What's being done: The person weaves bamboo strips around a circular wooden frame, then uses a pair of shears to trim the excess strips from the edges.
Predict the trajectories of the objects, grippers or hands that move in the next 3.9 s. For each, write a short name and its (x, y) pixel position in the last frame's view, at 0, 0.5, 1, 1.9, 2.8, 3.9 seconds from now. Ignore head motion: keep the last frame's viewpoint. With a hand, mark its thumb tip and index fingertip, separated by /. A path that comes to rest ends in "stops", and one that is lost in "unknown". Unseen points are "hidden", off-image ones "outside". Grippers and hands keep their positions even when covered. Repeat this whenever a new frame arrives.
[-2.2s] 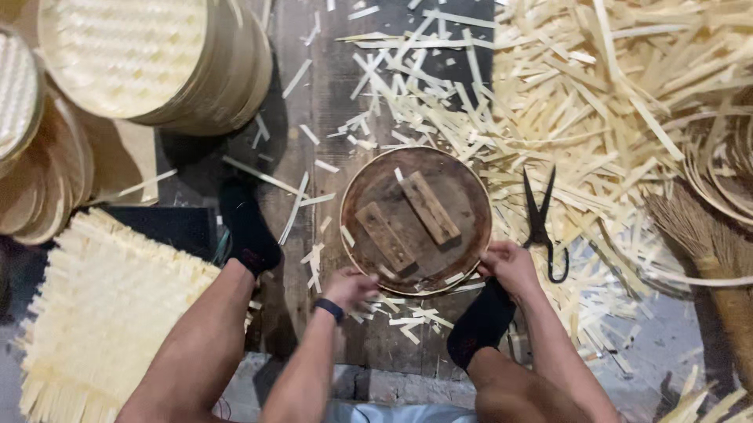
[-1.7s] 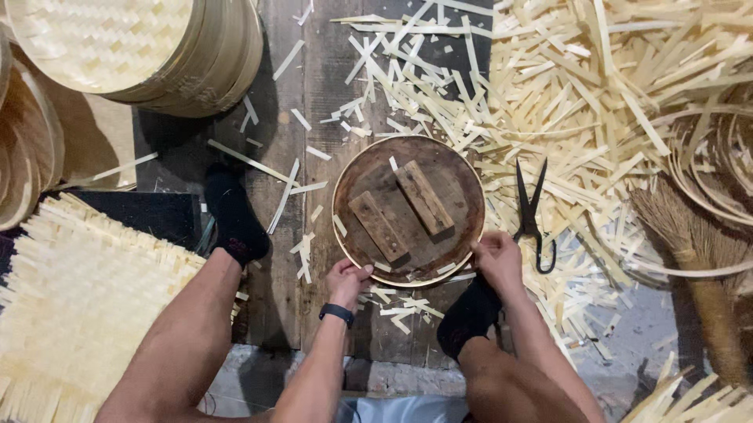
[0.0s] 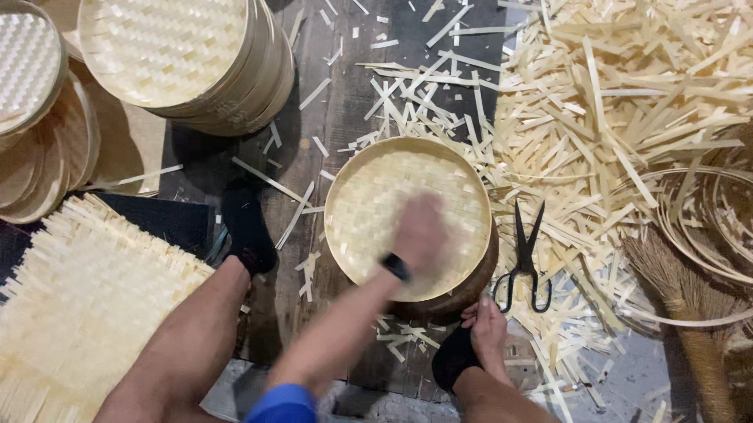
round woven bamboo tray: (407, 219) (452, 203) (238, 21) (147, 21) (217, 8) (217, 8)
square woven bamboo mat: (94, 311) (94, 311) (94, 311) (94, 311) (123, 338) hidden
left hand: (440, 221)/(440, 204) (401, 285)/(423, 268) (229, 127)/(243, 118) (198, 112)/(196, 88) (217, 324)/(181, 287) unknown
right hand: (483, 300)/(470, 303) (483, 297)/(474, 299) (491, 288)/(485, 290) (490, 281)/(485, 279) (491, 265)/(478, 272) (509, 259)/(489, 255)

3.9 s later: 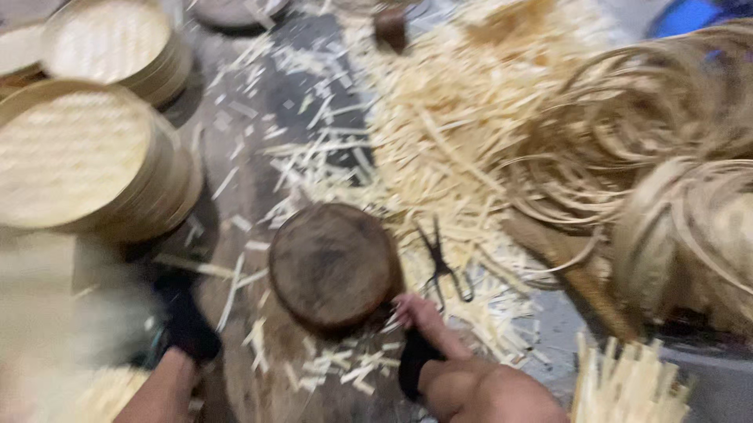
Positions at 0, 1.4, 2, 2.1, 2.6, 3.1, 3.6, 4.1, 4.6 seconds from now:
thin bamboo hoop: hidden hidden hidden hidden (554, 214) (558, 205) (555, 178) (590, 119) (338, 144)
right hand: (409, 295)/(396, 299) (394, 270)/(410, 259) (380, 286)/(395, 267) (385, 288)/(399, 268) (413, 270)/(423, 259) (557, 281)/(550, 274) (569, 212)/(573, 206) (559, 189)/(552, 184) (370, 244)/(382, 229)

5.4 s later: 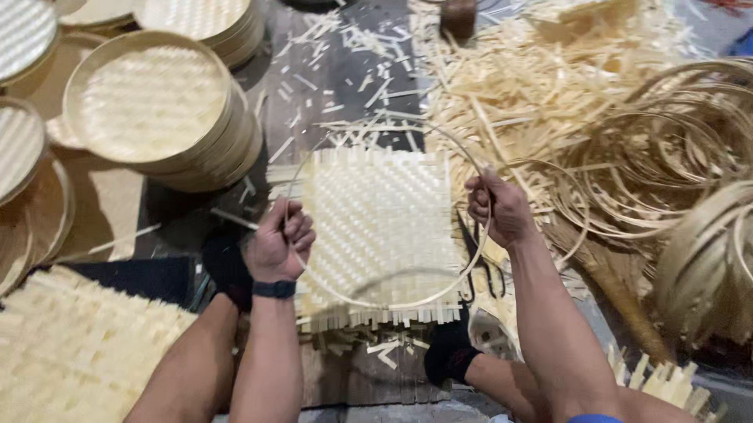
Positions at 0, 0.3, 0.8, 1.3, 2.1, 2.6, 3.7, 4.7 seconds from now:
thin bamboo hoop: (388, 211) (388, 215) (381, 267) (361, 233) (370, 233) (372, 241) (359, 222) (368, 218)
left hand: (280, 200)/(290, 215) (287, 215)/(306, 222) (301, 233)/(311, 247) (298, 245)/(295, 241) (311, 255)/(304, 250) (312, 261)/(307, 258) (357, 198)/(354, 185) (365, 195)/(357, 211)
right hand: (493, 169)/(478, 189) (485, 177)/(463, 190) (462, 182)/(454, 200) (430, 229)/(430, 215) (433, 234)/(437, 230) (435, 238)/(438, 236) (346, 324)/(344, 279) (381, 197)/(382, 200)

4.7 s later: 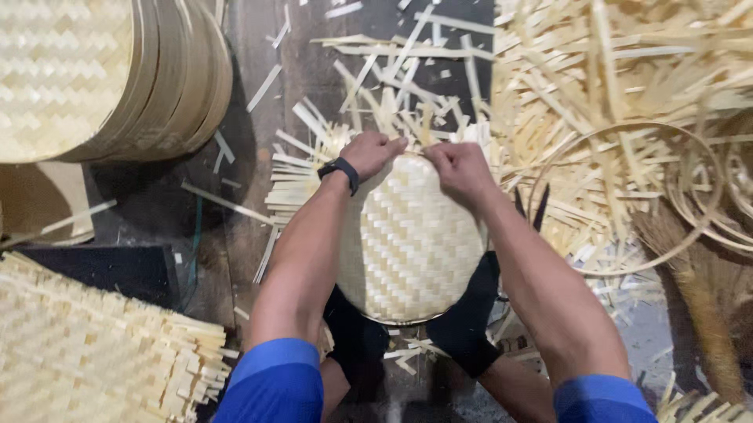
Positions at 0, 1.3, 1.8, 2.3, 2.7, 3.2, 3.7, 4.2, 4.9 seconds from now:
square woven bamboo mat: (409, 229) (403, 250) (396, 243) (398, 244) (402, 242) (408, 225) (385, 255) (389, 245) (389, 257)
thin bamboo hoop: (409, 237) (409, 254) (404, 246) (405, 249) (404, 246) (407, 231) (385, 258) hidden hidden
thin bamboo hoop: (624, 197) (624, 197) (624, 197) (624, 197) (624, 197) (638, 235) (619, 224) stops
left hand: (406, 142)/(390, 157) (329, 148)/(333, 149) (331, 184)/(332, 201) (316, 192)/(330, 200) (317, 183)/(323, 185) (324, 219)/(316, 212) (281, 235)/(298, 217) (280, 234)/(289, 219) (431, 303)/(389, 237)
right hand: (432, 156)/(431, 156) (348, 163)/(355, 166) (325, 179)/(355, 178) (319, 185)/(363, 185) (418, 212)/(432, 182) (553, 329)/(563, 309) (473, 260)/(468, 257) (513, 244)/(494, 223) (492, 197)/(495, 193)

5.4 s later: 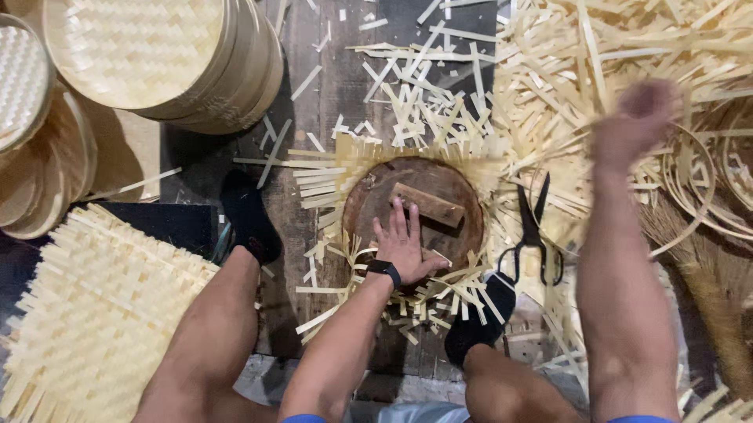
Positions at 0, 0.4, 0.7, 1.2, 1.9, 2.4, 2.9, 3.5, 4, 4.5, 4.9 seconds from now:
bunch of long bamboo strips: hidden hidden hidden hidden (706, 288) (539, 233) (540, 221) (519, 227) (524, 226) (369, 238) (593, 160)
long bamboo strip: hidden hidden hidden hidden hidden hidden (318, 273) (321, 274) (112, 164) (403, 210) (368, 206)
left hand: (446, 265)/(410, 205) (446, 279)/(412, 204) (446, 274)/(413, 202) (448, 272)/(414, 201) (448, 273)/(413, 203) (328, 279)/(298, 266) (330, 287)/(325, 280) (328, 280)/(319, 267) (219, 249)/(216, 227) (368, 263)/(364, 256) (362, 271)/(357, 268)
right hand: (623, 117)/(649, 76) (508, 261)/(513, 258) (528, 224)/(529, 230) (546, 278)/(539, 282) (742, 281)/(734, 297) (522, 269)/(524, 255) (520, 269)/(519, 257) (498, 274)/(494, 267) (501, 271)/(497, 263) (452, 270)/(449, 251) (539, 246)/(538, 235)

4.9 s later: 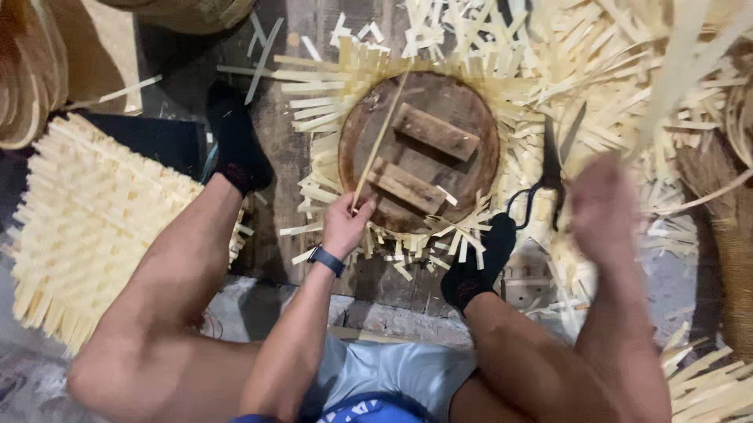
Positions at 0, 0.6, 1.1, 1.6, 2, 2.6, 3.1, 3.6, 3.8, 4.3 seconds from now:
round wooden mold with two cleats: (419, 153) (412, 148) (448, 153) (440, 152) (453, 149) (449, 124) (466, 101) (466, 101) (466, 101) (433, 124)
square woven bamboo mat: (414, 153) (407, 148) (437, 153) (422, 140) (441, 139) (435, 124) (434, 126) (460, 104) (460, 104) (435, 121)
black metal shears: (552, 176) (552, 176) (552, 176) (552, 176) (552, 176) (563, 173) (588, 182) (594, 214) (576, 228) (522, 195)
bunch of long bamboo strips: (676, 82) (441, 206) (611, 170) outside hidden hidden hidden hidden hidden hidden
long bamboo strip: (384, 132) (408, 108) (674, 168) hidden hidden hidden hidden hidden hidden hidden
long bamboo strip: hidden hidden hidden hidden hidden hidden (348, 32) outside outside (378, 160)
left hand: (372, 203)/(367, 200) (380, 199)/(379, 199) (643, 259)/(638, 263) (435, 161)/(377, 149) (429, 164)/(396, 121) (414, 145)/(397, 95) (356, 41)/(343, 41) (315, 12)/(307, 12) (315, 12)/(306, 13) (467, 170)/(446, 145)
right hand: (578, 189)/(578, 177) (530, 198)/(522, 201) (600, 276)/(596, 262) outside (565, 236)/(585, 233) (535, 210)/(577, 192) (576, 217)/(568, 210) (556, 233)/(564, 251) (555, 237)/(563, 248) (515, 216)/(526, 222)

